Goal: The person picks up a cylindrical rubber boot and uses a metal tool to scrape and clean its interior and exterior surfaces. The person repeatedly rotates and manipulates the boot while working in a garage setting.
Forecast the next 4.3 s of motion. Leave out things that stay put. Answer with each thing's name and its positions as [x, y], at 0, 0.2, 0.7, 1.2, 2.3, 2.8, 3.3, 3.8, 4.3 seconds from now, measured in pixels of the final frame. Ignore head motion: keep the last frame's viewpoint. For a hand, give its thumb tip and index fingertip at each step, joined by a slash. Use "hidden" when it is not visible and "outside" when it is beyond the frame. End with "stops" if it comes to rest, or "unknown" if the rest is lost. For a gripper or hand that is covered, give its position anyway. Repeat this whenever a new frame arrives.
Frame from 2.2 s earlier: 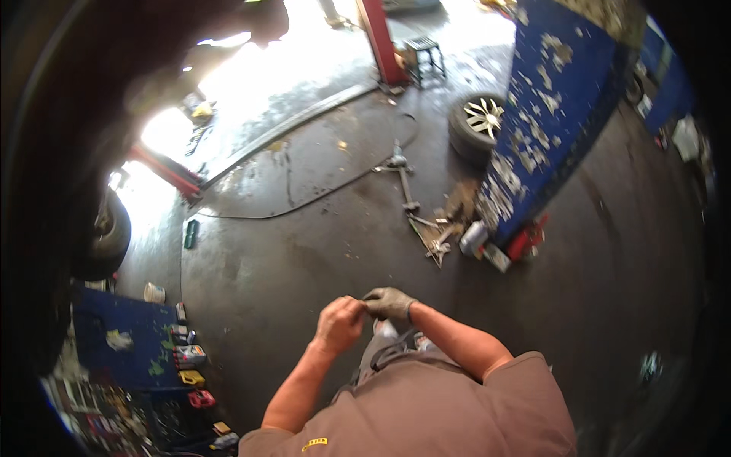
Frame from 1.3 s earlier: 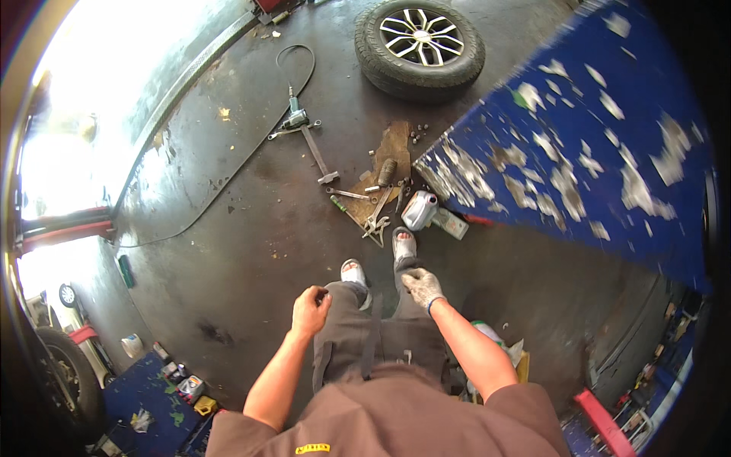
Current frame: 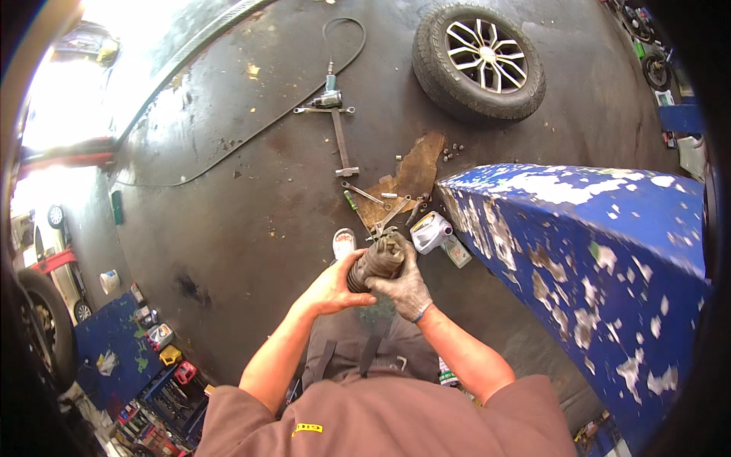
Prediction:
ribbed black rubber boot: [376, 263] [373, 296] [420, 337] [397, 354] [399, 361] [364, 363] [363, 354] [353, 348] [346, 350]
left hand: [374, 302]/[364, 250] [369, 336]/[364, 277] [397, 419]/[377, 375] [409, 384]/[399, 361] [385, 377]/[400, 346] [332, 367]/[327, 323] [359, 350]/[350, 305] [344, 349]/[354, 321] [337, 381]/[324, 322]
right hand: [369, 281]/[392, 236] [385, 287]/[387, 258] [471, 333]/[400, 314] [399, 365]/[396, 347] [391, 391]/[389, 379] [370, 400]/[368, 395] [347, 395]/[344, 378] [323, 391]/[338, 348] [344, 383]/[357, 361]

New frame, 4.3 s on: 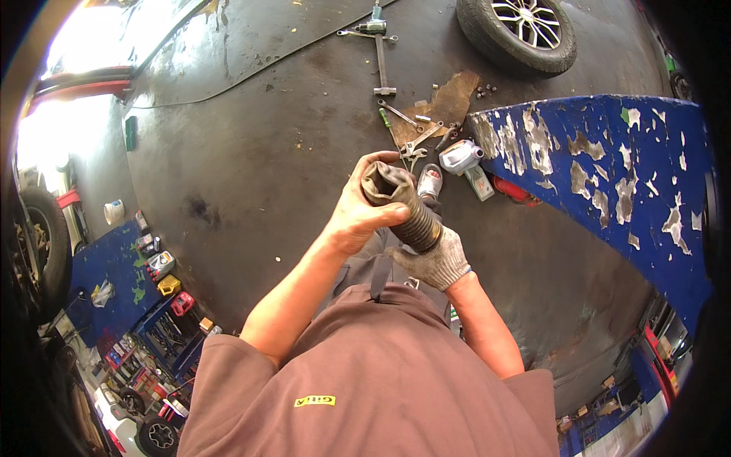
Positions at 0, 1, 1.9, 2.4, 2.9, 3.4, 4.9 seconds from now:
ribbed black rubber boot: [402, 207] [410, 227] [405, 233] [407, 222] [367, 195] [380, 213] [365, 207]
left hand: [409, 209]/[393, 156] [434, 252]/[420, 208] [428, 252]/[413, 209] [426, 241]/[417, 210] [369, 173]/[369, 157] [360, 163]/[378, 168] [386, 176]/[387, 197]
right hand: [391, 254]/[406, 230] [433, 218]/[413, 198] [428, 226]/[404, 202] [432, 233]/[408, 200] [428, 216]/[435, 187] [382, 212]/[397, 172] [384, 288]/[388, 283]

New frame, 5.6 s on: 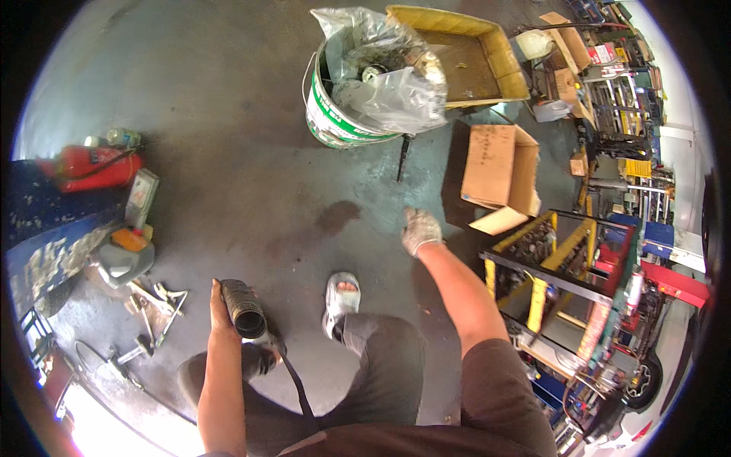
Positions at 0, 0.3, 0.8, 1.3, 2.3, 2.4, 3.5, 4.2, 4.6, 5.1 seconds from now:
ribbed black rubber boot: [242, 308] [262, 264] [263, 253] [252, 228] [248, 217] [250, 219] [267, 211] [283, 209] [266, 212] [277, 214]
dark metal tie rod with ball joint: [403, 157] [404, 144] [360, 186] [344, 242] [270, 257] [270, 255] [279, 260] [293, 250] stops
left hand: [211, 278]/[240, 284] [238, 247]/[256, 245] [239, 246]/[257, 237] [222, 221]/[243, 211] [226, 209]/[248, 200] [228, 209]/[252, 201] [229, 177]/[241, 179] [275, 188]/[281, 189] [221, 184]/[234, 175] [250, 188]/[250, 181]
right hand: [406, 231]/[410, 212] [415, 158]/[408, 146] [368, 190]/[371, 175] [354, 249]/[355, 250] [271, 267]/[275, 265] [268, 264]/[273, 261] [285, 245]/[298, 245] [303, 236]/[315, 238] stops

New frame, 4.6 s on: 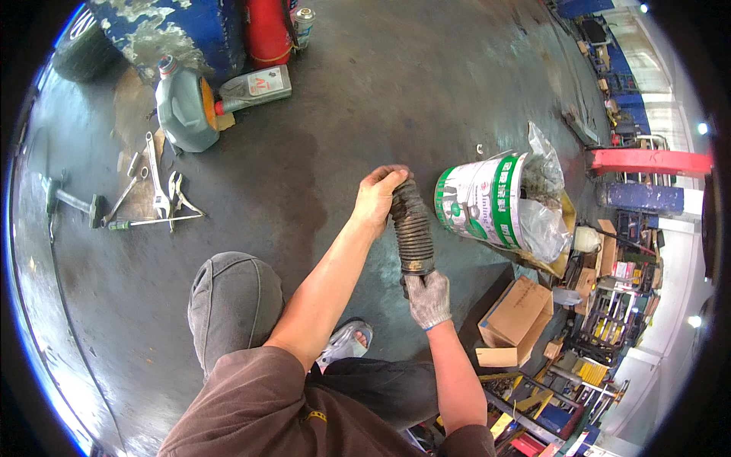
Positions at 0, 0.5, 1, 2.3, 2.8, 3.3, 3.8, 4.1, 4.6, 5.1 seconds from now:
ribbed black rubber boot: [411, 226] [423, 237] [436, 246] [455, 261] [461, 274] [460, 283] [457, 288] [456, 289] [462, 288] [465, 291]
left hand: [401, 166]/[409, 171] [425, 197]/[421, 190] [453, 218]/[440, 178] [485, 274]/[476, 212] [481, 293]/[481, 250] [483, 305]/[480, 254] [482, 313]/[481, 257] [477, 313]/[483, 260] [487, 308]/[483, 257] [485, 323]/[488, 272]
right hand: [406, 272]/[408, 279] [415, 271]/[414, 281] [427, 287]/[422, 288] [440, 298]/[445, 280] [440, 300]/[448, 288] [438, 306]/[446, 288] [433, 297]/[449, 274] [430, 302]/[452, 273] [432, 307]/[450, 279] [440, 310]/[451, 296]

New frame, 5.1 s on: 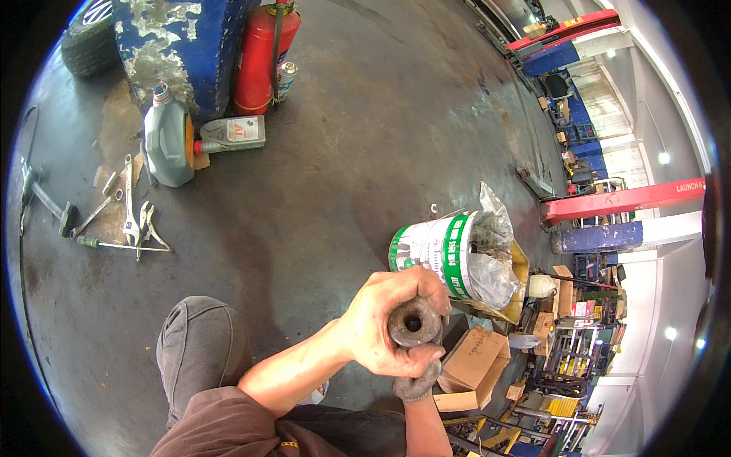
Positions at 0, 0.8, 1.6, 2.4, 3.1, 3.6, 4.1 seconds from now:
ribbed black rubber boot: [416, 328] [418, 331] [420, 341] [421, 354] [419, 367] [420, 363] [435, 345]
left hand: [435, 354]/[434, 311] [439, 364]/[441, 317] [434, 372]/[443, 328] [426, 379]/[438, 346] [416, 393]/[437, 365] [423, 386]/[437, 365] [463, 360]/[453, 324]
right hand: [395, 354]/[404, 341] [395, 357]/[410, 331] [394, 363]/[409, 337] [385, 356]/[398, 337] [369, 360]/[388, 335] [377, 365]/[401, 344] [403, 355]/[411, 336]

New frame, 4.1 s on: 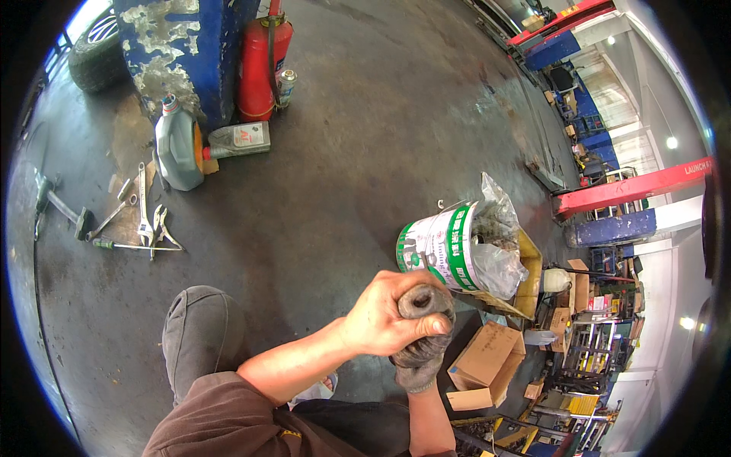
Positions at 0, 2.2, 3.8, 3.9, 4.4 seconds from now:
ribbed black rubber boot: [424, 321] [349, 232] [245, 142] [235, 145] [250, 191]
long green-handled screwdriver: [132, 247] [132, 247] [132, 247] [132, 247] [177, 272]
left hand: [451, 335]/[444, 301] [365, 210]/[357, 197] [264, 137]/[245, 106] [253, 138]/[237, 111] [234, 118]/[264, 128]
right hand: [402, 340]/[410, 321] [355, 224]/[379, 194] [204, 261]/[207, 242] [190, 263]/[190, 244] [228, 284]/[230, 277]

